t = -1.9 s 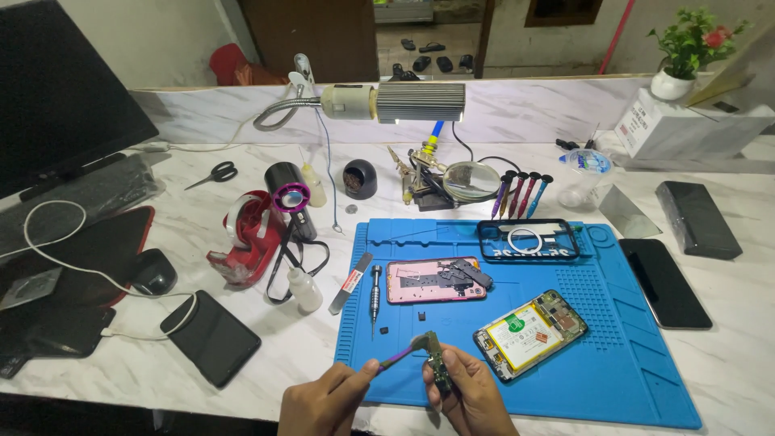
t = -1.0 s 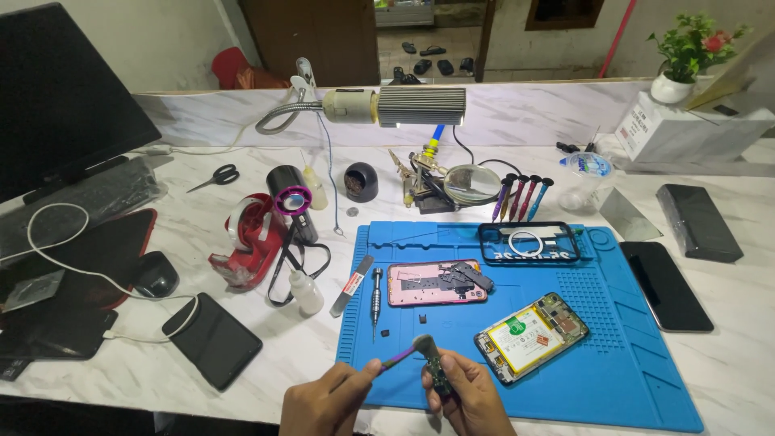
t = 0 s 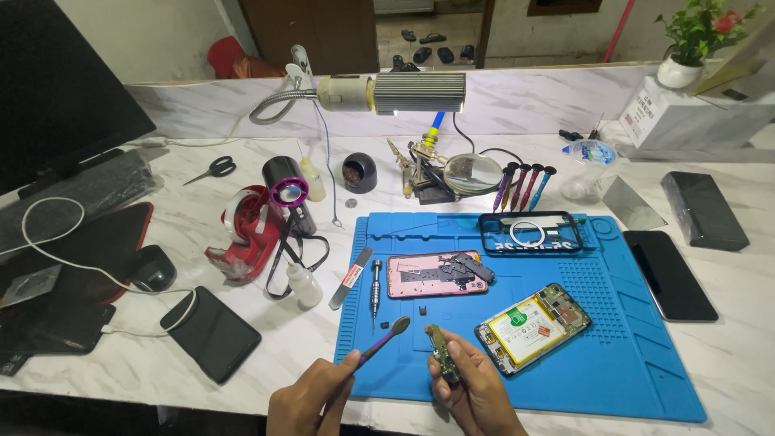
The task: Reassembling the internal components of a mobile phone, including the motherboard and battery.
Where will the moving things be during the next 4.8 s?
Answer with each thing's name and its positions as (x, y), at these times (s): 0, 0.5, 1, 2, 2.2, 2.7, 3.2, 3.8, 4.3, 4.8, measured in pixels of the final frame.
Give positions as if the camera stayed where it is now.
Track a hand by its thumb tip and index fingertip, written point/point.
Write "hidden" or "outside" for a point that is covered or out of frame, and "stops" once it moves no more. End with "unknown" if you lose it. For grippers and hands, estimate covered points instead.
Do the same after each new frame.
purple toothbrush: (366, 355) (395, 367) (388, 362) (391, 375) (395, 366) (377, 354) (380, 354) (359, 338) (403, 336) (365, 318)
small phone circuit board: (443, 355) (443, 358) (441, 359) (441, 358) (438, 356) (438, 357) (436, 356) (435, 364) (432, 377) (411, 333)
left hand: (348, 381)/(357, 351) (373, 383)/(383, 356) (371, 383)/(384, 355) (372, 392)/(384, 365) (374, 385)/(389, 360) (359, 377)/(372, 347) (361, 377)/(372, 349) (352, 358)/(355, 328) (411, 357)/(411, 362) (388, 344)/(388, 355)
right hand: (450, 344)/(429, 328) (448, 346)/(428, 325) (447, 347)/(425, 328) (449, 346)/(427, 332) (447, 346)/(424, 332) (448, 347)/(424, 333) (446, 350)/(423, 336) (442, 351)/(417, 344) (436, 358)/(416, 366) (448, 336)/(414, 351)

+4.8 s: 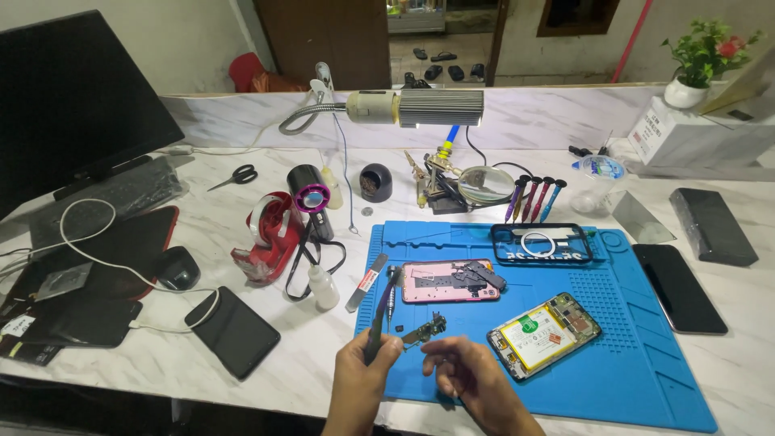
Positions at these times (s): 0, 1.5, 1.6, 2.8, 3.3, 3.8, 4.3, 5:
purple toothbrush: (379, 317) (409, 307) (407, 305) (405, 365) (413, 366) (362, 345) (379, 377) (379, 377)
small phone circuit board: (423, 333) (435, 354) (434, 352) (443, 336) (443, 335) (455, 333) (392, 383) (388, 383)
left hand: (401, 342)/(401, 353) (422, 328)/(427, 334) (421, 325)/(425, 332) (397, 380)/(397, 361) (399, 379)/(401, 360) (358, 346)/(378, 351) (373, 381)/(372, 380) (332, 293)/(312, 271)
right hand: (458, 336)/(425, 352) (438, 362)/(449, 380) (439, 362)/(448, 380) (446, 347)/(443, 369) (445, 345)/(445, 372) (456, 348)/(445, 368) (405, 392)/(386, 363) (402, 392)/(382, 365)

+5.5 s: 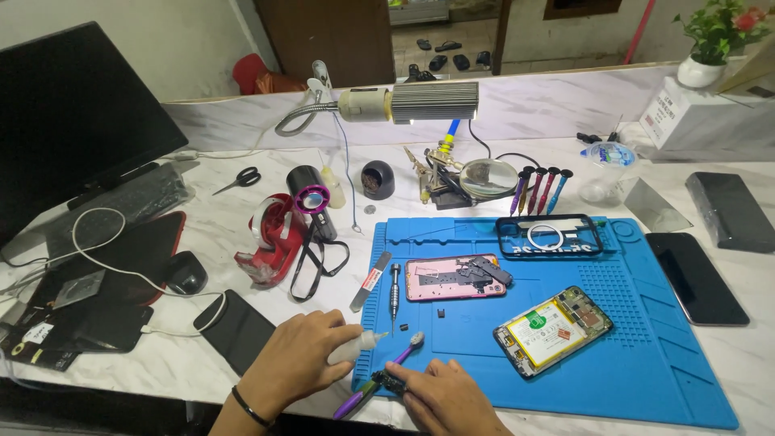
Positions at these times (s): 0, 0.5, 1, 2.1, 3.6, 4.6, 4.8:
purple toothbrush: (379, 377) (379, 377) (379, 377) (378, 377) (412, 372) (414, 356) (413, 361)
small phone circuit board: (394, 384) (394, 384) (393, 383) (394, 380) (443, 334) stops
small clear squeeze bottle: (349, 349) (360, 350) (356, 350) (317, 281) stops
left hand: (347, 363)/(356, 334) (355, 366)/(356, 345) (352, 368)/(355, 343) (377, 397)/(361, 387) (403, 392)/(412, 365) (407, 383)/(418, 351) (404, 383)/(413, 358)
right hand: (405, 394)/(386, 365) (406, 394)/(386, 366) (406, 394)/(386, 365) (407, 391)/(385, 366) (449, 352)/(436, 363) (448, 346)/(436, 364) (452, 346)/(443, 366)

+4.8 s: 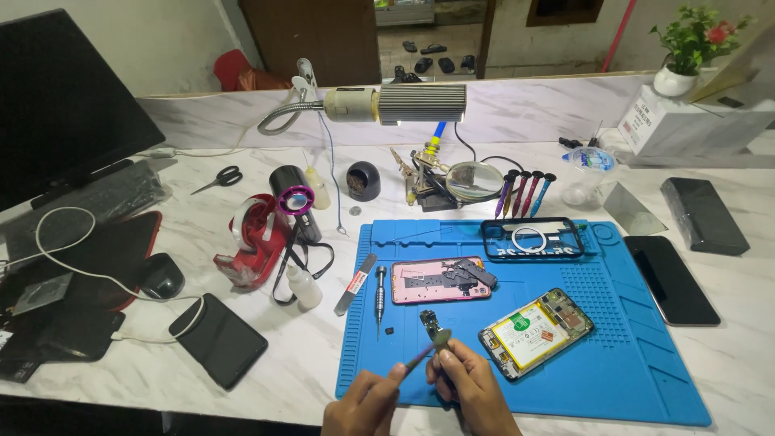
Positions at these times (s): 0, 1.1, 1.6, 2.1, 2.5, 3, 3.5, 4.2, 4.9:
purple toothbrush: (403, 371) (384, 352) (385, 352) (357, 328) (378, 359) (362, 355) (377, 368) (387, 360) (380, 361)
left hand: (393, 391)/(402, 366) (342, 368)/(383, 343) (334, 372)/(384, 346) (335, 357)/(358, 326) (360, 380)/(372, 353) (348, 378)/(363, 353) (364, 387)/(371, 361) (370, 380)/(383, 357) (359, 381)/(369, 355)

